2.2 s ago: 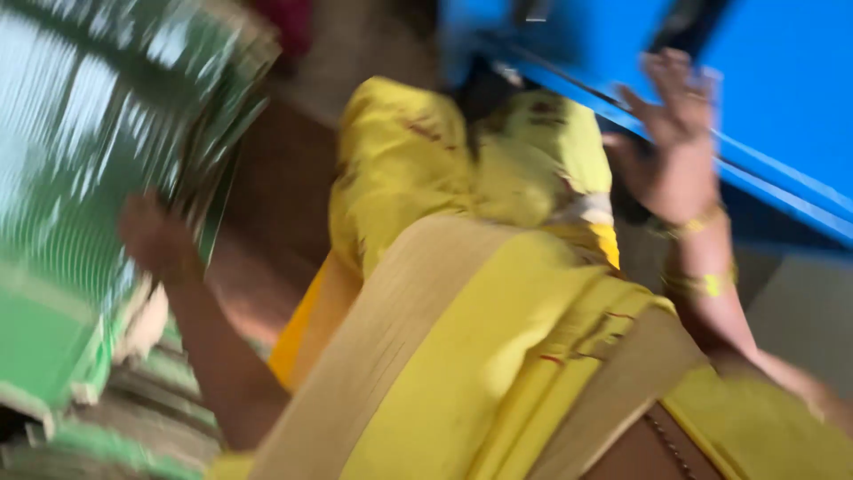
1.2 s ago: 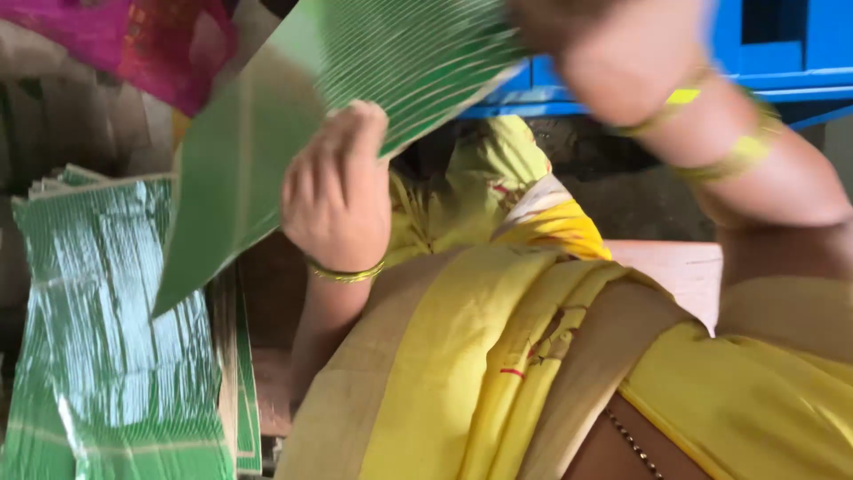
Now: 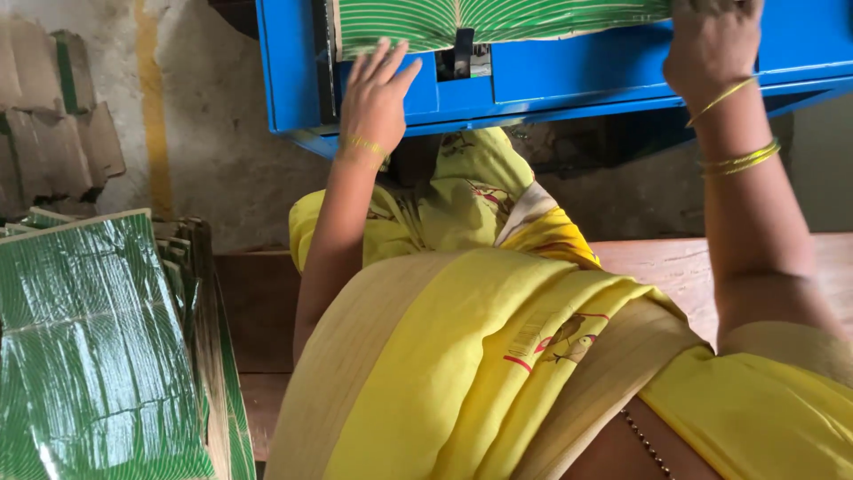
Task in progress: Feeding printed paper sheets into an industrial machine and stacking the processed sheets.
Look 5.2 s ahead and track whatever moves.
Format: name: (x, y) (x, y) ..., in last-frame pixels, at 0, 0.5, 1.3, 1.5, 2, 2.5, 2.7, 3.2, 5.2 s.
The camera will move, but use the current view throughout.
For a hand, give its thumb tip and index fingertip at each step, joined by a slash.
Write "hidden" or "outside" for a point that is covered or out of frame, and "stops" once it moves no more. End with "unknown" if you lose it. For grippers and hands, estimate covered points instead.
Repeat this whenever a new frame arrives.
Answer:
green leaf-print paper sheet: (504, 19) outside hidden hidden hidden hidden hidden hidden hidden
green leaf-print paper sheet: (96, 373) (96, 373) (90, 365) (63, 327) (302, 132) (344, 108) (383, 102) (447, 93) (543, 15)
left hand: (394, 82)/(412, 55) (142, 346)/(98, 367) (173, 358)/(146, 361) (162, 323)/(128, 314) (373, 192)/(368, 151) (391, 185)/(403, 146) (421, 193)/(440, 163) (304, 232)/(312, 184) (371, 92)/(392, 47)
right hand: (699, 33)/(681, 13) (588, 35)/outside (600, 42)/(606, 3) (600, 42)/(605, 3) (577, 40)/outside (545, 79)/(573, 19) (532, 108)/(508, 94) (550, 113)/(541, 96) unknown

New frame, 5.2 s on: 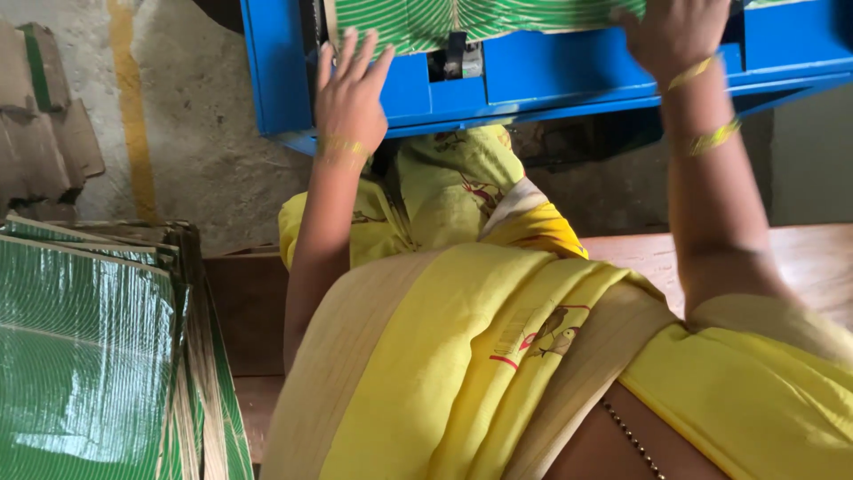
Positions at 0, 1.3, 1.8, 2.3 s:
left hand: (360, 94)/(380, 47) (209, 339)/(133, 362) (209, 343)/(135, 360) (200, 347)/(136, 359)

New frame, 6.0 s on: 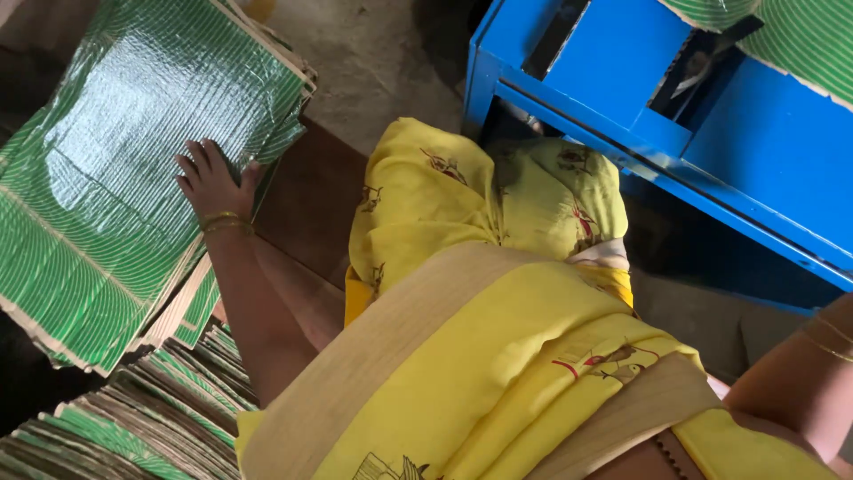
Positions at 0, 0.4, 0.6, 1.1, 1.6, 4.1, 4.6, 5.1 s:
green leaf-print paper sheet: (133, 180) (158, 160) (191, 157) (580, 98) (601, 118) (726, 110) (671, 69) (621, 32)
left hand: (254, 163)/(204, 143) (244, 181)/(231, 150) (265, 174)/(256, 141) (559, 180)/(590, 158) (390, 153)/(411, 102) (564, 63)/(594, 24) (470, 13)/outside (256, 164)/(217, 141)

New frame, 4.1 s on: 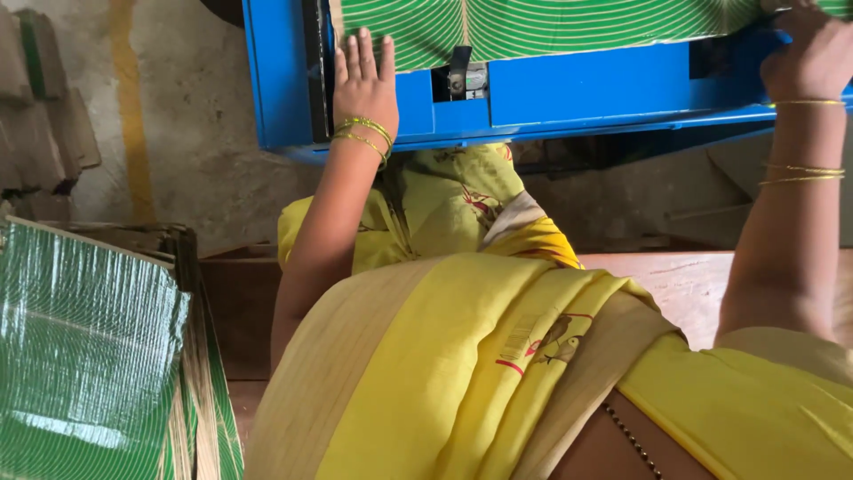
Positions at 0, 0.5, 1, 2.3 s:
green leaf-print paper sheet: (560, 24) (496, 15) (433, 6) hidden
green leaf-print paper sheet: (80, 373) (80, 373) (80, 373) (460, 77)
left hand: (385, 78)/(387, 30) (261, 99)/(186, 46) (189, 309)/(144, 312) (292, 190)/(292, 137)

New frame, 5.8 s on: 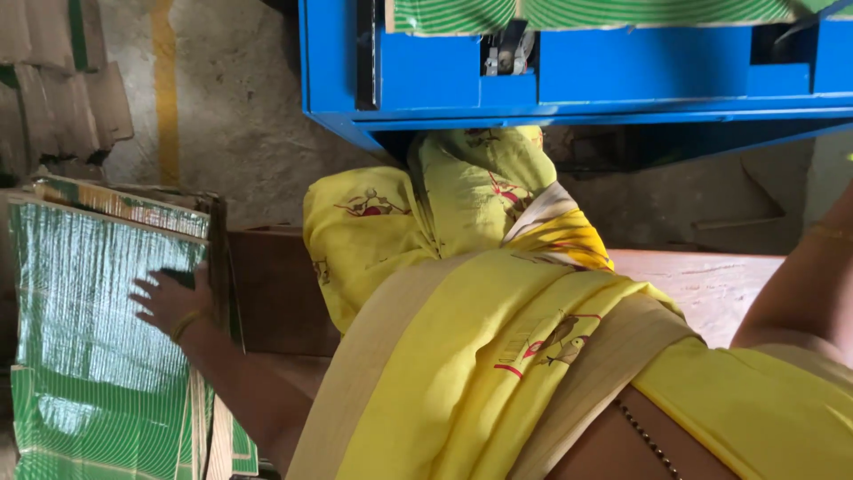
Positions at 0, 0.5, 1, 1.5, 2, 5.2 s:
green leaf-print paper sheet: (104, 353) (113, 348) (283, 126) (417, 79) (528, 77) outside
left hand: (206, 265)/(148, 266) (197, 283)/(185, 273) (419, 139)/(425, 120) (323, 190)/(302, 162) (318, 195)/(302, 150) unknown

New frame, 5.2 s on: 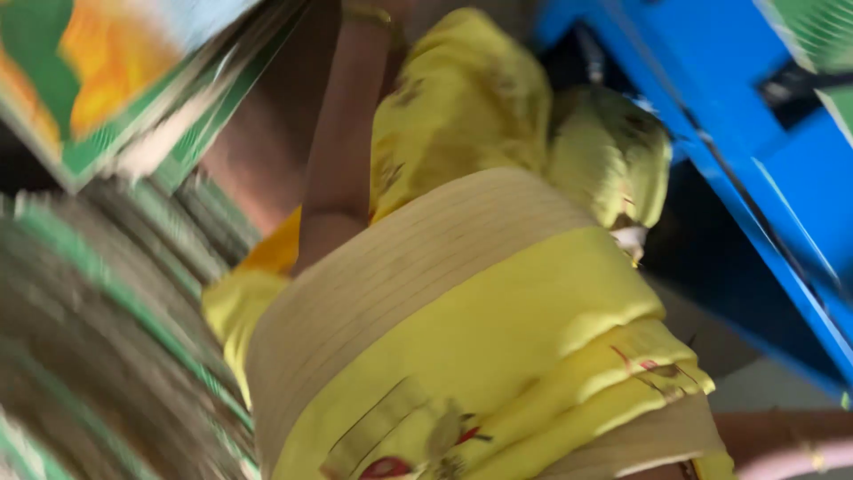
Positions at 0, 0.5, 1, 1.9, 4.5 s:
orange floral-print paper sheet: (100, 53) outside outside (753, 89) hidden

